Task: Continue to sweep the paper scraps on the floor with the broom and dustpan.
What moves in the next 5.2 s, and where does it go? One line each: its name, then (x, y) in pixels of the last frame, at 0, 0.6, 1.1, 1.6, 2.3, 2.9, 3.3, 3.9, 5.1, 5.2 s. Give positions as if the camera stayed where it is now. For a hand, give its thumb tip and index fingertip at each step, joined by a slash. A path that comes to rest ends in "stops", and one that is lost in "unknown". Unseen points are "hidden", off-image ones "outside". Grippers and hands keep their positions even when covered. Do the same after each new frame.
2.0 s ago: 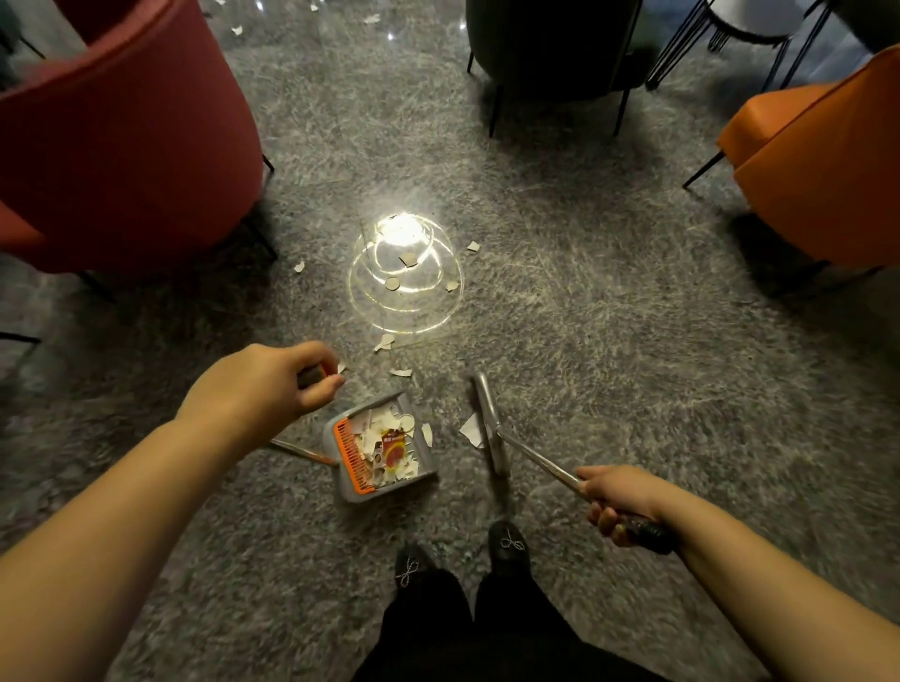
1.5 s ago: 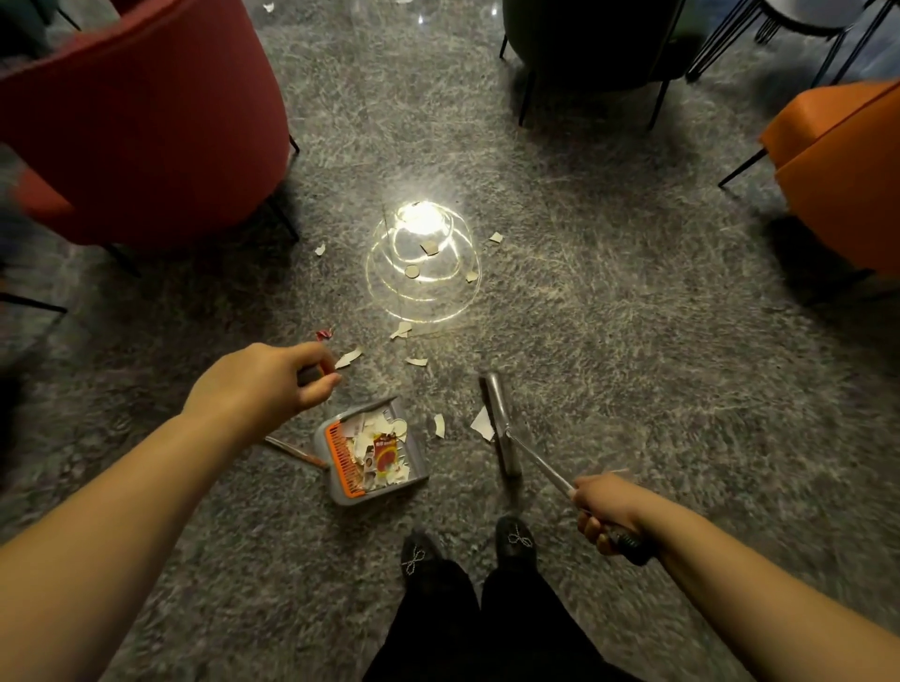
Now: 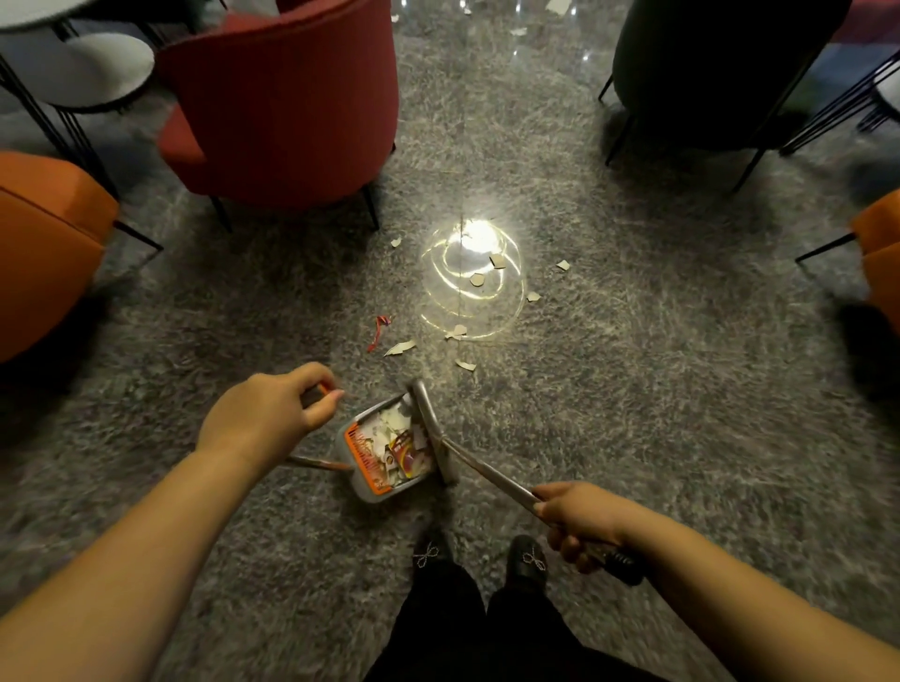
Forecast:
broom with metal handle: (447, 443) (454, 366) (469, 279) (439, 274) (370, 262) (296, 280) (300, 283) (357, 223) (600, 136) (602, 135)
gray dustpan with orange comb: (388, 447) (335, 380) (326, 287) (312, 248) (262, 227) (243, 235) (236, 241) (289, 182) (486, 94) (487, 90)
pile of paper scraps and wrappers: (395, 444) (343, 378) (332, 285) (317, 247) (267, 226) (242, 234) (239, 240) (295, 181) (490, 96) (491, 92)
red wrapper strip: (380, 332) (380, 332) (380, 332) (380, 332) (380, 332) hidden hidden (309, 149) (510, 77) (511, 73)
left hand: (340, 395)/(326, 388) (271, 333)/(257, 340) (280, 216)/(268, 220) (274, 165)/(262, 166) (242, 159)/(232, 159) (230, 164)/(221, 167) (212, 179)/(207, 183) (246, 137)/(240, 139) (483, 39)/(473, 42) (482, 39)/(472, 40)
right hand: (538, 505)/(521, 500) (531, 418)/(516, 412) (527, 315)/(514, 314) (489, 305)/(476, 311) (398, 306)/(384, 306) (340, 318)/(335, 315) (352, 321)/(344, 317) (406, 271)/(405, 265) (633, 162)/(622, 164) (633, 161)/(623, 160)

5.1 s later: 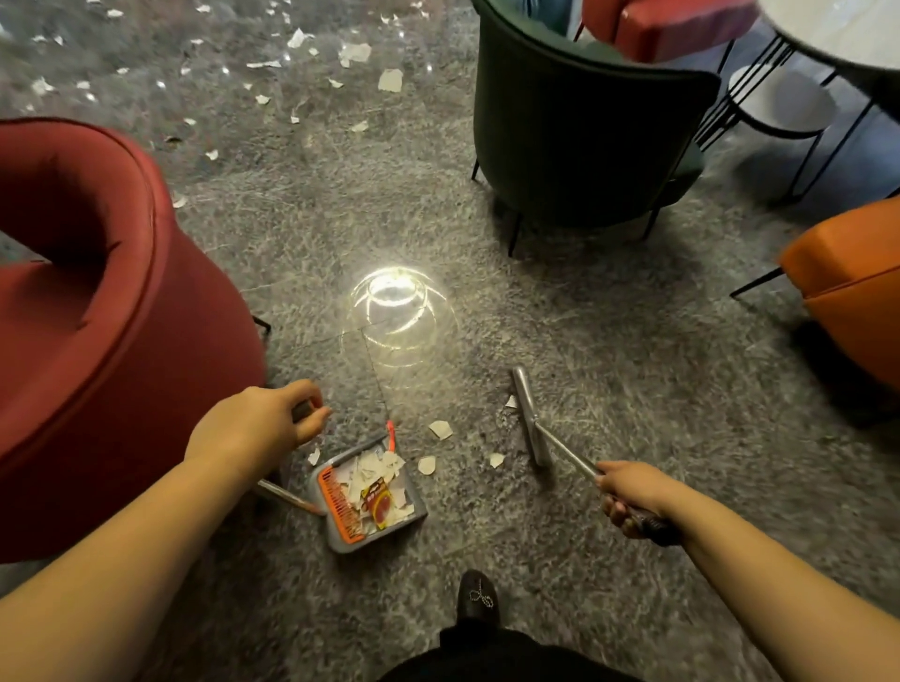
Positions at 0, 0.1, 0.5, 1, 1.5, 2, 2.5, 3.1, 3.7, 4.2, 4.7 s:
broom with metal handle: (539, 426) (540, 419) (491, 432) (360, 481) (348, 501) (305, 533) (322, 489) (316, 481) (245, 508) (209, 578) (230, 541)
gray dustpan with orange comb: (366, 492) (365, 482) (344, 464) (307, 474) (287, 508) (238, 579) (185, 588) (142, 575) (104, 592) (98, 613) (103, 624)
pile of paper scraps and wrappers: (373, 491) (372, 481) (349, 461) (313, 473) (293, 507) (245, 571) (195, 579) (150, 568) (112, 583) (99, 618) (111, 614)
red wrapper strip: (391, 436) (390, 426) (368, 410) hidden hidden hidden (184, 530) (141, 514) (106, 530) (106, 551) (105, 572)
left hand: (328, 408)/(315, 403) (327, 404)/(312, 398) (308, 401)/(297, 397) (283, 416)/(273, 410) (248, 470)/(243, 459) (149, 564)/(144, 563) (89, 562)/(76, 567) (55, 526)/(43, 534) (40, 548)/(24, 554) (35, 565)/(23, 571) (42, 577)/(32, 581)
right hand: (604, 480)/(585, 466) (601, 469)/(583, 458) (549, 484)/(537, 475) (431, 537)/(411, 533) (423, 556)/(405, 550) (402, 571)/(386, 561) (407, 525)/(393, 510) (385, 512)/(367, 511) (319, 535)/(308, 531) (302, 598)/(294, 583) (314, 584)/(315, 557)

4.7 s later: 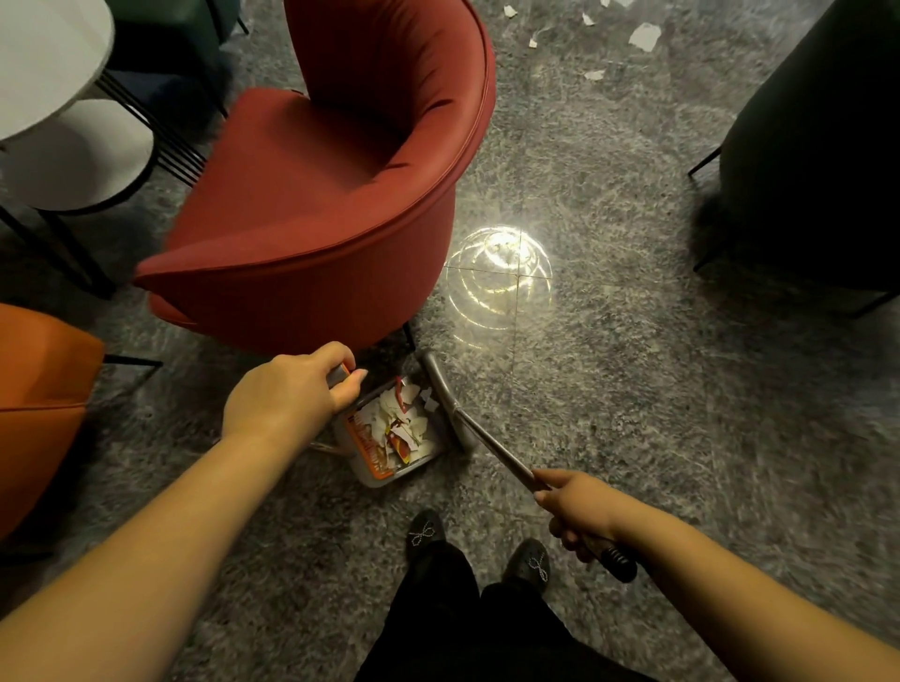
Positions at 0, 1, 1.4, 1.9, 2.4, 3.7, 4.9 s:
broom with metal handle: (461, 415) (445, 442) (496, 411) (643, 301) (696, 146) outside outside
gray dustpan with orange comb: (388, 432) (379, 438) (447, 397) (623, 258) (697, 82) outside outside
pile of paper scraps and wrappers: (395, 427) (386, 436) (453, 392) (631, 258) (704, 81) outside outside
red wrapper strip: (399, 391) (392, 400) (460, 356) (645, 225) (714, 49) outside outside
left hand: (362, 370)/(345, 368) (354, 380)/(340, 377) (409, 381)/(401, 372) (579, 239)/(573, 224) (653, 63)/(651, 41) outside outside
right hand: (538, 491)/(526, 467) (524, 504)/(505, 488) (574, 482)/(557, 469) (701, 382)/(689, 369) (754, 211)/(734, 205) outside outside

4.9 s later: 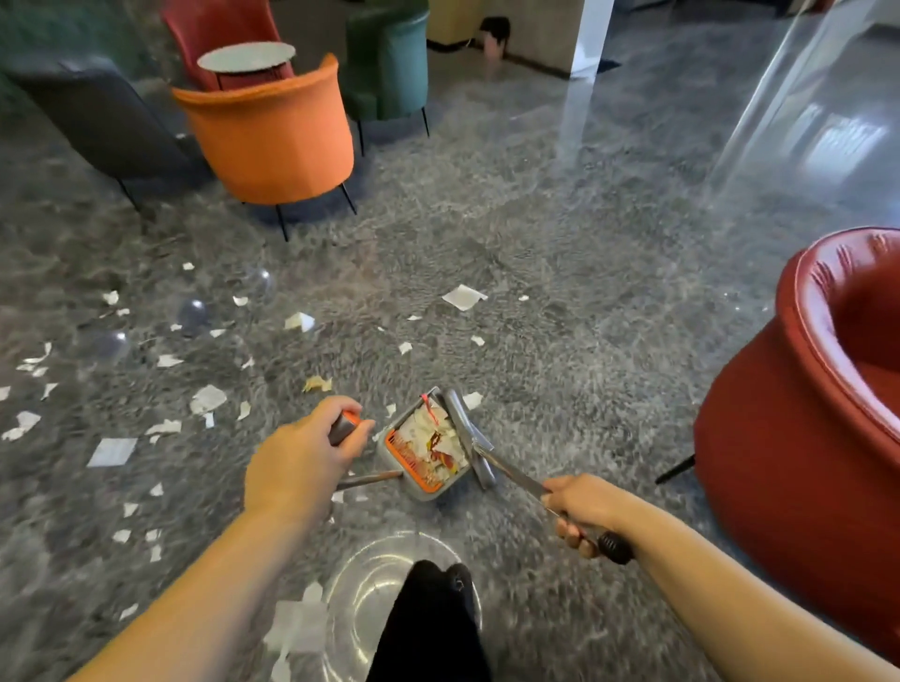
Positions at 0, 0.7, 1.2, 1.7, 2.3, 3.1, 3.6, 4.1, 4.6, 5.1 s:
broom with metal handle: (478, 449) (479, 203) (459, 134) (468, 87) (481, 44) (489, 11) outside outside outside outside
gray dustpan with orange comb: (426, 447) (450, 174) (435, 99) (450, 56) (468, 18) outside outside outside outside outside
pile of paper scraps and wrappers: (432, 443) (453, 172) (438, 97) (452, 55) (469, 17) outside outside outside outside outside
red wrapper strip: (427, 409) (452, 157) (437, 86) (452, 47) (469, 11) outside outside outside outside outside
left hand: (370, 425)/(359, 420) (419, 159)/(411, 157) (415, 85)/(409, 85) (434, 41)/(429, 43) (455, 5)/(450, 8) outside outside outside outside outside
right hand: (547, 501)/(535, 489) (507, 222)/(501, 229) (484, 147)/(480, 156) (488, 98)/(483, 105) (498, 53)/(496, 53) (501, 17)/(498, 18) outside/(504, 7) outside outside outside

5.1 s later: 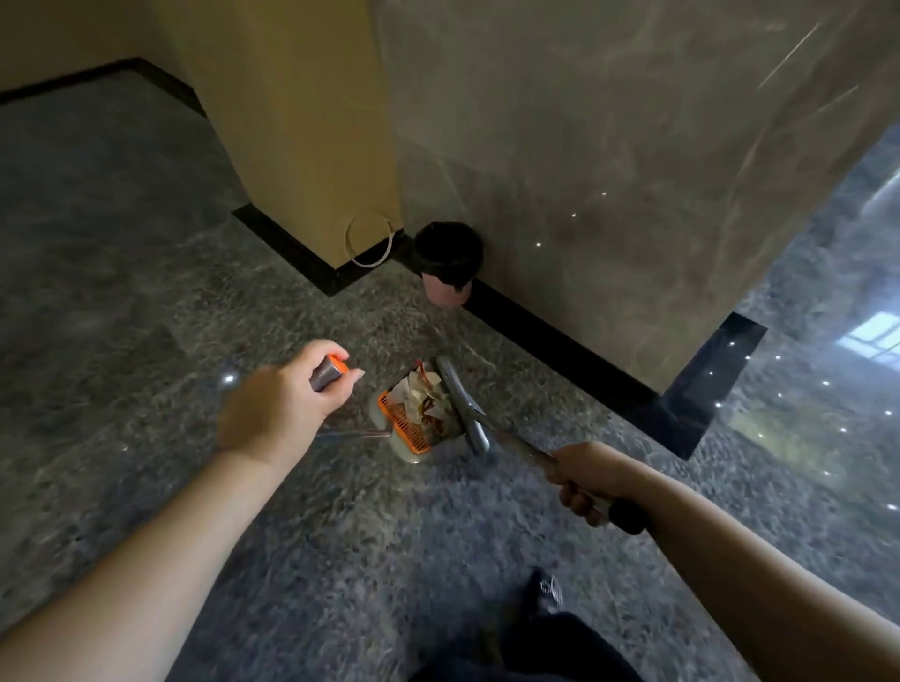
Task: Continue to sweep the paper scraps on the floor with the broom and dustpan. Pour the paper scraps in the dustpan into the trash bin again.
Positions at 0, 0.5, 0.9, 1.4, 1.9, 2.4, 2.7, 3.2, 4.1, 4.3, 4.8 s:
broom with metal handle: (475, 413) (485, 207) (479, 137) (499, 112) (526, 102) (540, 98) (544, 98) stops
gray dustpan with orange comb: (419, 413) (448, 186) (452, 107) (483, 76) (514, 72) (522, 70) (526, 75) (521, 78) (520, 74) stops
pile of paper scraps and wrappers: (425, 406) (427, 281) (430, 223) (437, 203) (441, 215) (443, 216) (444, 220) (442, 223) (444, 222) (449, 223) (455, 234)
red wrapper strip: (419, 373) (450, 160) (457, 87) (487, 59) hidden hidden hidden hidden hidden hidden hidden
left hand: (358, 376)/(338, 359) (396, 146)/(381, 134) (416, 59)/(404, 46) (451, 35)/(445, 22) (504, 40)/(497, 30) (519, 43)/(514, 35) (525, 52)/(522, 47) (523, 57)/(521, 53) (528, 57)/(525, 52) stops
right hand: (555, 477)/(558, 480) (548, 242)/(543, 238) (532, 160)/(527, 170) (547, 133)/(539, 139) (566, 123)/(564, 122) (578, 116)/(574, 116) (584, 114)/(580, 115) (584, 115)/(580, 116) stops

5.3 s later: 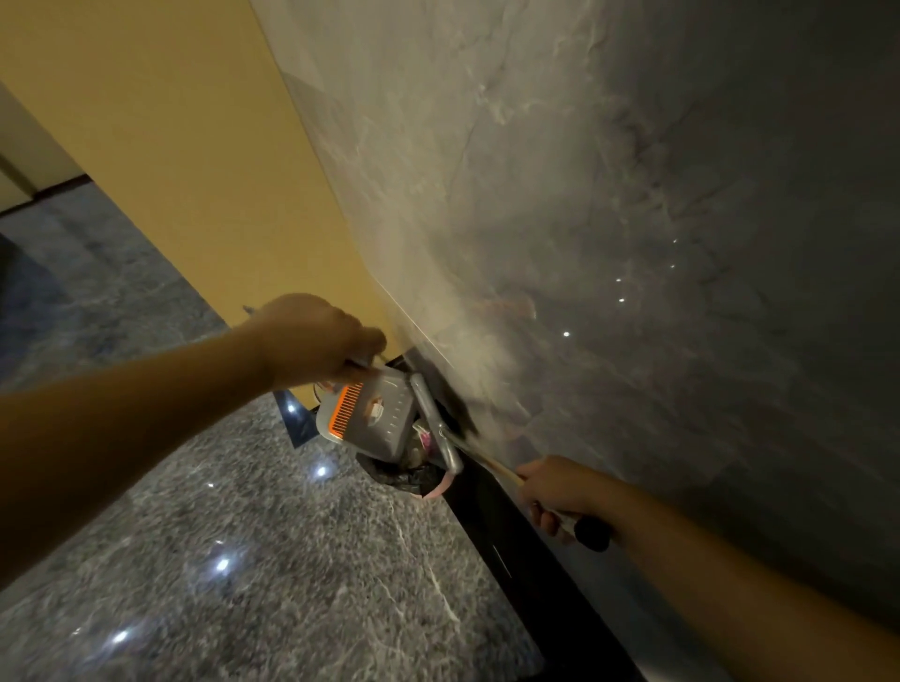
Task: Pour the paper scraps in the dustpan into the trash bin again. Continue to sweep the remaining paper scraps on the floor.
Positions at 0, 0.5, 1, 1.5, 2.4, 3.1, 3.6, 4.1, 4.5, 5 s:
broom with metal handle: (449, 435) (396, 430) (344, 446) (238, 487) outside outside hidden hidden hidden hidden
gray dustpan with orange comb: (366, 412) (283, 439) (226, 491) (118, 559) outside outside hidden hidden hidden hidden
left hand: (381, 369)/(387, 340) (256, 335)/(241, 303) (132, 382)/(110, 350) outside outside unknown
right hand: (525, 493)/(511, 490) (477, 493)/(460, 495) (421, 518)/(403, 519) (314, 550)/(308, 544) (111, 670)/(98, 681) outside unknown

